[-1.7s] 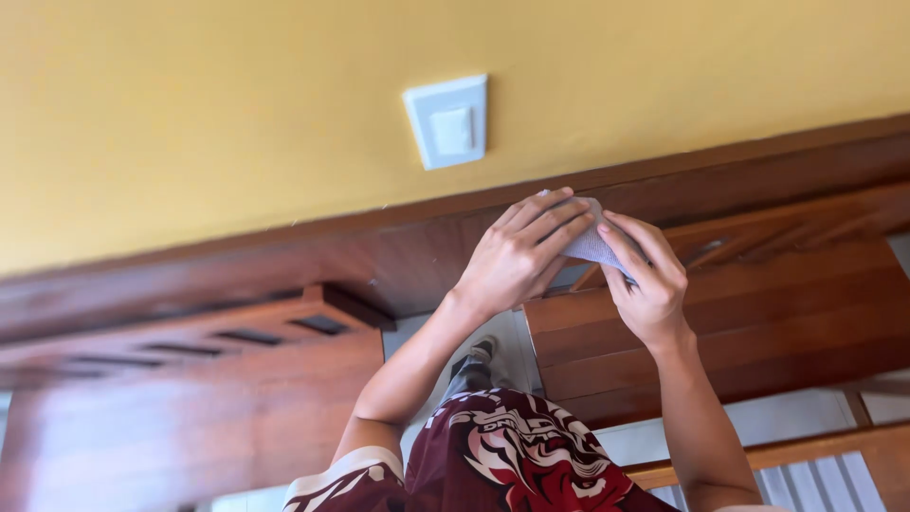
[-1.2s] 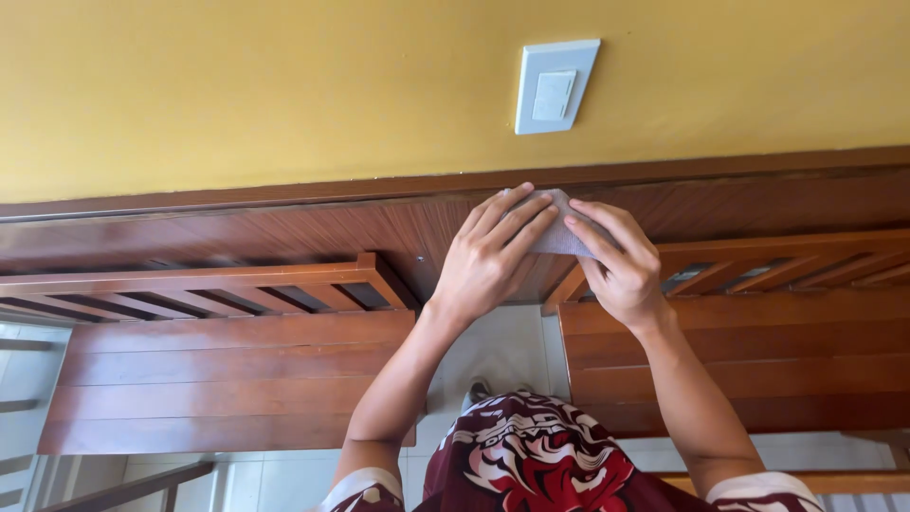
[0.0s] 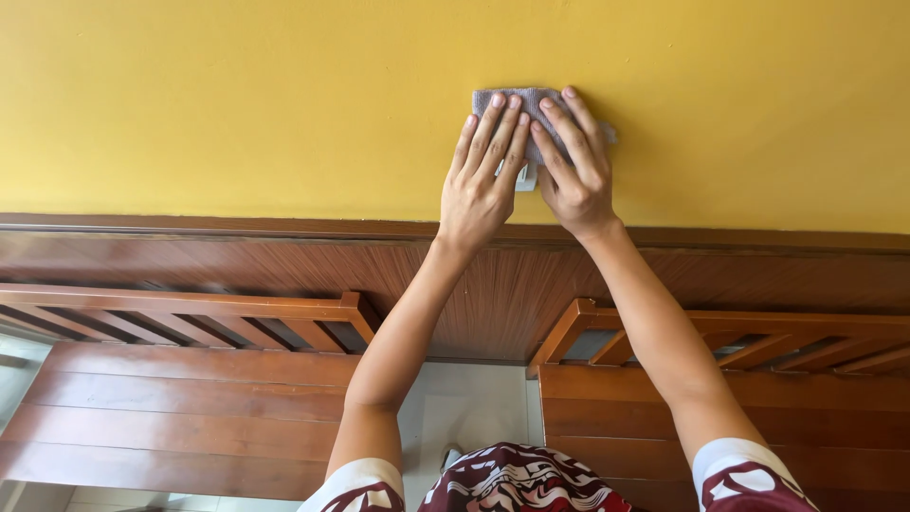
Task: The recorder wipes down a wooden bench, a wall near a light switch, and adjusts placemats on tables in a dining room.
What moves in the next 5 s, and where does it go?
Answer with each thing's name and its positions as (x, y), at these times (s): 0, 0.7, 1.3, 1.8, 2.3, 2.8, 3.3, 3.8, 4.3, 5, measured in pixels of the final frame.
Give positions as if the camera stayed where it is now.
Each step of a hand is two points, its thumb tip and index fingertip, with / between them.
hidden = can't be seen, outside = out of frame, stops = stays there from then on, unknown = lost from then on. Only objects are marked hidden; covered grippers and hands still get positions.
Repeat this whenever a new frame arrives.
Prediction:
gray-purple cleaning cloth: (533, 124) (568, 3) outside outside outside (616, 38) (614, 119) (665, 31) outside outside
left hand: (510, 154)/(523, 112) (522, 46)/outside outside outside outside (579, 78)/(607, 22) (579, 150)/(607, 105) (613, 75)/(658, 12) outside outside
right hand: (550, 140)/(534, 121) (579, 32)/outside outside outside outside (632, 53)/(628, 32) (627, 129)/(623, 112) (678, 51)/(680, 21) outside outside

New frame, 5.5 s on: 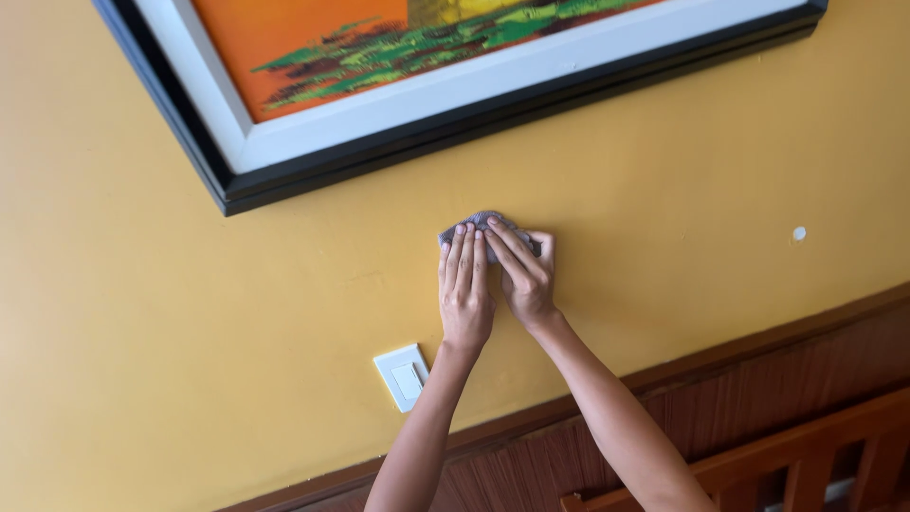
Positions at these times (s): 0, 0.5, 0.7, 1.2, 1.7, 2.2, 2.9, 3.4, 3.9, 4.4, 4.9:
gray-purple cleaning cloth: (488, 238) (526, 294) (539, 317) (537, 283) (531, 207) (528, 149) (541, 186) (567, 243) (595, 306) (602, 276) (619, 178)
left hand: (471, 272)/(477, 232) (509, 322)/(517, 289) (521, 345)/(529, 314) (524, 308)/(528, 277) (516, 238)/(522, 199) (516, 177)/(517, 130) (523, 222)/(531, 178) (555, 268)/(560, 237) (587, 328)/(589, 301) (595, 299)/(595, 272) (606, 205)/(612, 169)
right hand: (500, 247)/(491, 232) (535, 298)/(528, 289) (548, 321)/(540, 312) (544, 289)/(540, 277) (543, 215)/(535, 199) (545, 154)/(531, 132) (555, 194)/(544, 178) (574, 251)/(571, 239) (598, 309)/(597, 302) (606, 278)/(604, 270) (629, 182)/(623, 169)

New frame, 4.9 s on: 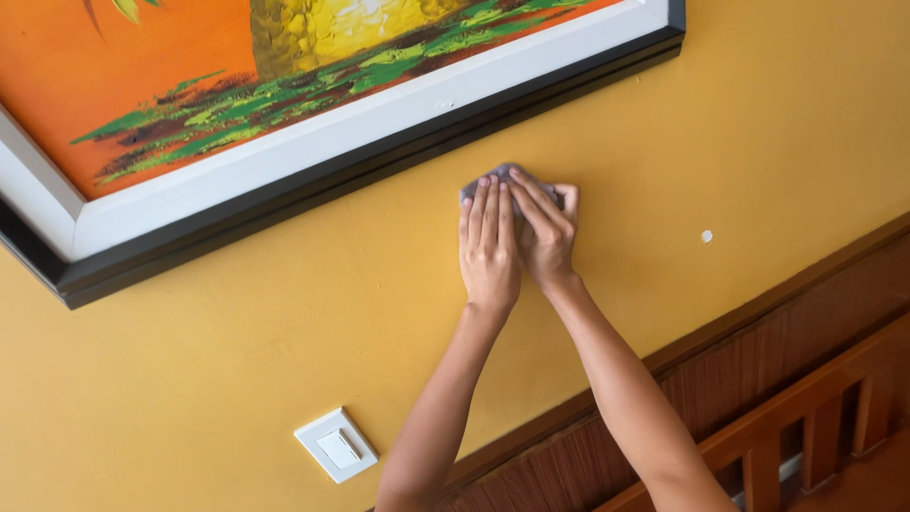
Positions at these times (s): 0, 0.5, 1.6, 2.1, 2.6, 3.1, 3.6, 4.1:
gray-purple cleaning cloth: (510, 192) (506, 148) (554, 262) (581, 312) (582, 259) (587, 181) (588, 124) (592, 145)
left hand: (503, 220)/(500, 184) (500, 175)/(495, 133) (549, 289)/(547, 258) (574, 341)/(575, 311) (574, 289)/(574, 255) (577, 211)/(579, 170) (579, 156)/(578, 108) (585, 180)/(586, 136)
right hand: (521, 195)/(513, 183) (520, 152)/(508, 134) (555, 265)/(556, 255) (580, 316)/(582, 304) (579, 264)/(582, 250) (586, 183)/(589, 168) (593, 125)/(590, 106) (600, 150)/(595, 135)

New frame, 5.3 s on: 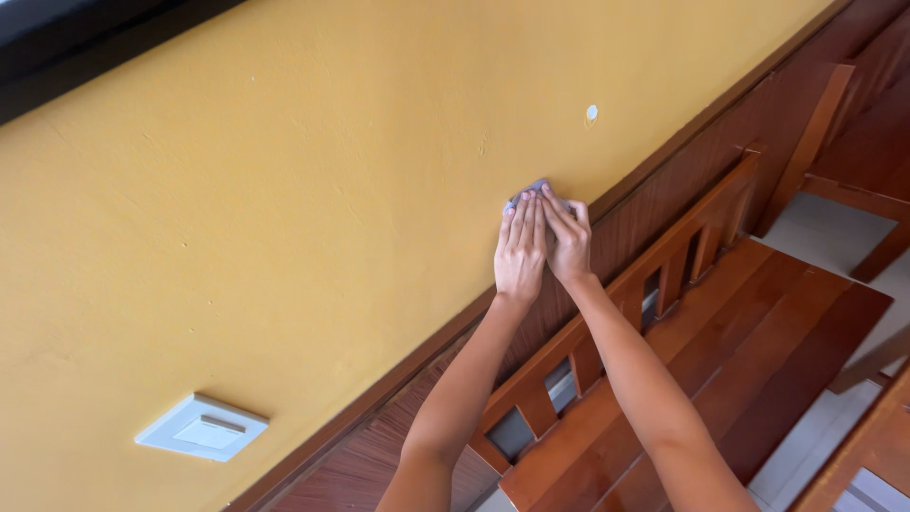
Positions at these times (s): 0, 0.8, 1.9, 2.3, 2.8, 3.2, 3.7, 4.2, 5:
gray-purple cleaning cloth: (539, 205) (536, 258) hidden hidden hidden hidden hidden hidden hidden
left hand: (533, 233)/(534, 198) (533, 284)/(543, 243) unknown
right hand: (538, 215)/(540, 195) (570, 273)/(555, 245) unknown

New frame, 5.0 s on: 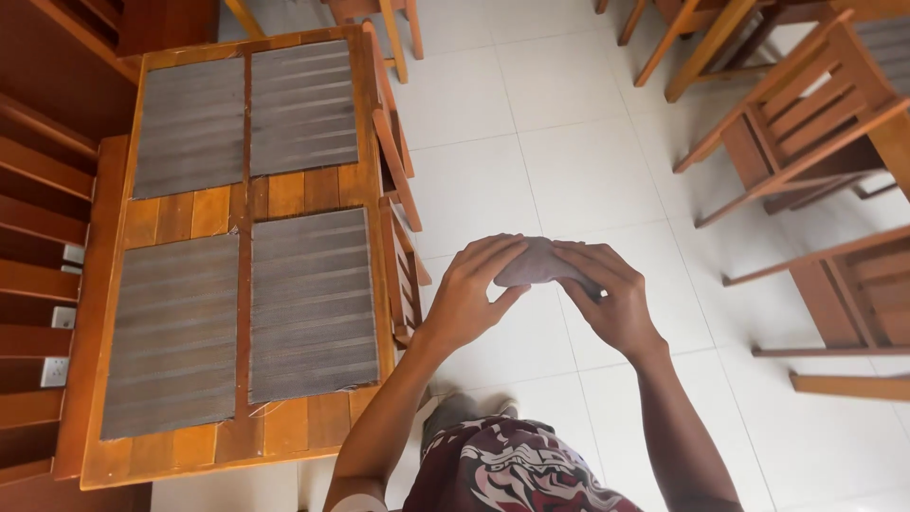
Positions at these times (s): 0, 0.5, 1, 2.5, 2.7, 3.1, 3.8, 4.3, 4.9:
gray-purple cleaning cloth: (536, 263) (516, 152) (457, 34) (280, 189) (300, 202) (304, 202) (317, 211) stops
left hand: (525, 288)/(524, 241) (509, 153)/(502, 109) (457, 9)/outside (285, 166)/(260, 169) (299, 186)/(275, 187) (311, 182)/(285, 186) outside outside outside
right hand: (558, 279)/(553, 247) (536, 137)/(530, 105) outside (282, 155)/(262, 156) (294, 168)/(273, 170) (307, 169)/(284, 172) outside outside outside

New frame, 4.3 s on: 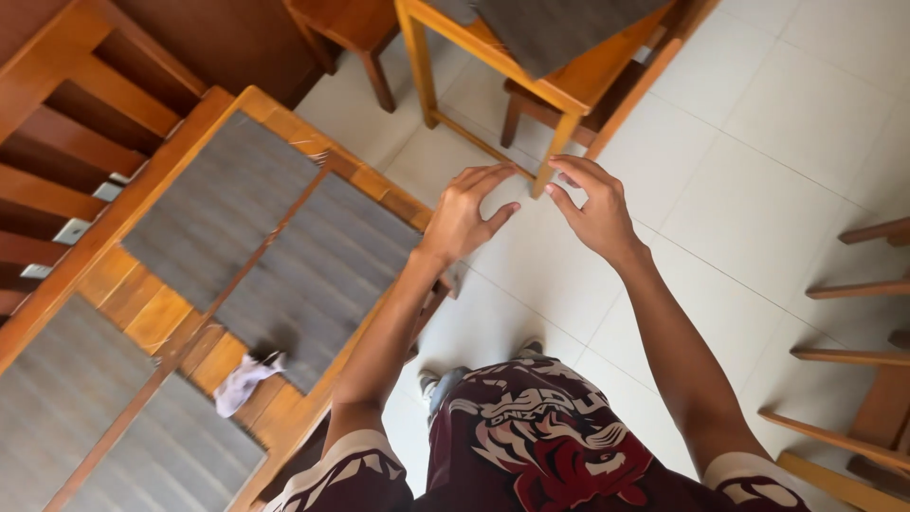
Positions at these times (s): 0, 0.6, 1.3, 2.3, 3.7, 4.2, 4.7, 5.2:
gray striped placemat: (562, 24) (562, 24) (562, 24) (562, 24) outside (507, 13) (443, 85) (368, 156)
left hand: (517, 211)/(517, 172) (631, 109)/(627, 70) outside outside (538, 4)/(532, 11) (496, 36)/(484, 49) (430, 126)/(423, 138) (389, 207)/(387, 220)
right hand: (547, 188)/(550, 162) (674, 100)/(682, 74) outside outside outside outside outside (354, 52)/(353, 44)

